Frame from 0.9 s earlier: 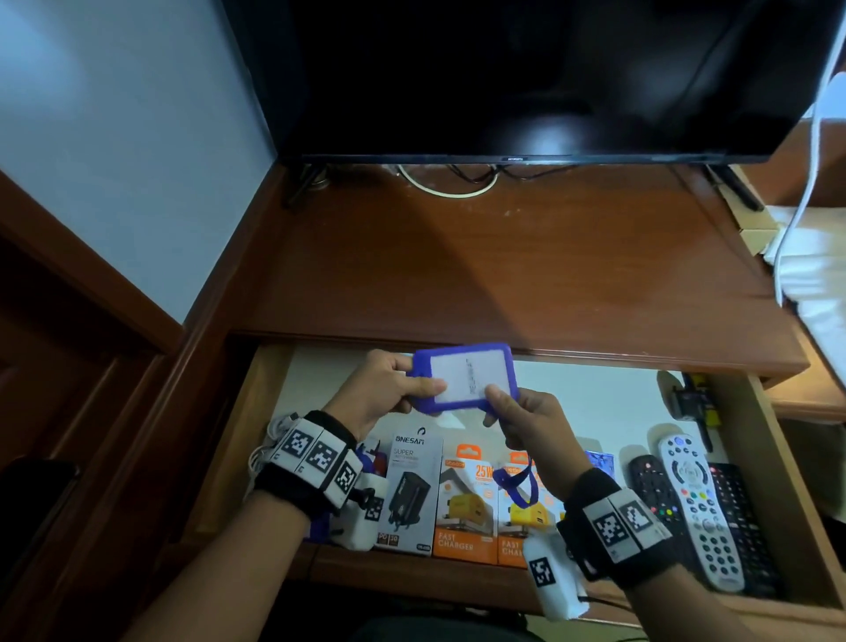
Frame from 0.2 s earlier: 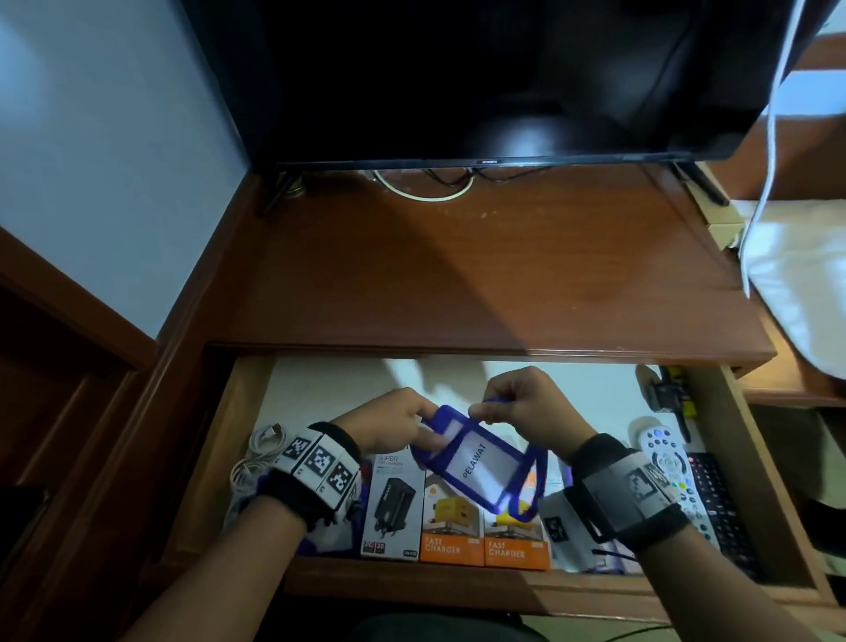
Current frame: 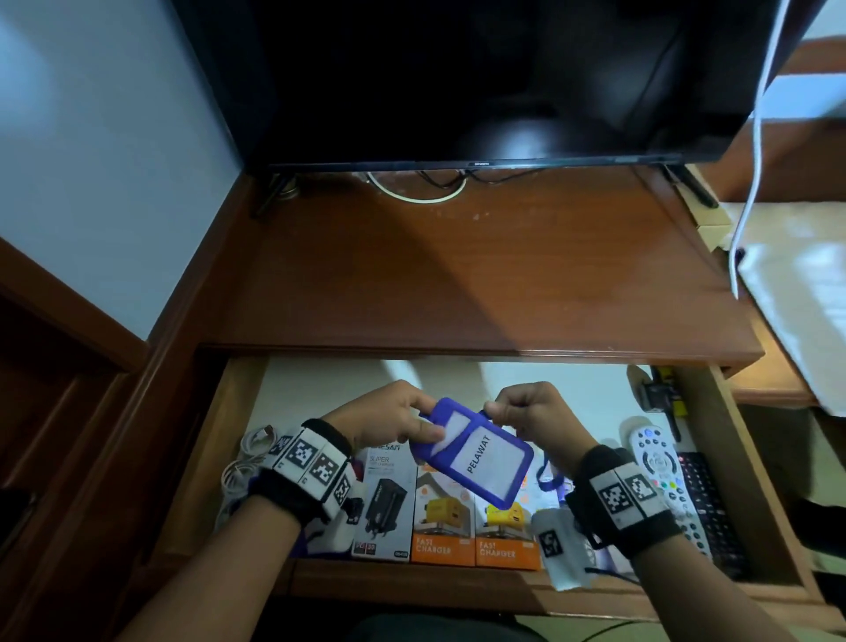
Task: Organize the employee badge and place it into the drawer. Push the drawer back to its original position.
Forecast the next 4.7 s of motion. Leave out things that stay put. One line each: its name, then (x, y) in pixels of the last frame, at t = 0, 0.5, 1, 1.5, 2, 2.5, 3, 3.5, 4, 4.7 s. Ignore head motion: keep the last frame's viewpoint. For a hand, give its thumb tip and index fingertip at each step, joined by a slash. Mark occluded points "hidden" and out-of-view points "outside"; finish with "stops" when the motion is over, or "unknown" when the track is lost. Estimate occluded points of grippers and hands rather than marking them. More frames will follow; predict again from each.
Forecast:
purple badge holder with lanyard: (475, 453) (510, 375) (547, 411) (550, 478) (479, 445) (331, 492) (341, 500) (326, 511) stops
wide wooden drawer: (478, 477) (478, 477) (478, 477) (478, 477) (478, 477) (478, 477) (478, 477) (463, 478) (468, 475) (463, 423)
left hand: (451, 433)/(458, 430) (477, 378)/(490, 377) (536, 411)/(539, 406) (529, 457)/(541, 448) (462, 455)/(466, 426) (308, 479)/(302, 490) (314, 513)/(328, 499) outside/(413, 574) (413, 626)/(419, 566) (421, 489)/(424, 457)
right hand: (482, 405)/(497, 426) (505, 406)/(522, 436) (560, 425)/(571, 454) (552, 443)/(565, 475) (473, 459)/(466, 475) (475, 557)/(488, 584) (479, 576)/(487, 598) (460, 614)/(481, 584) (479, 628)/(469, 559) (487, 494)/(472, 454)

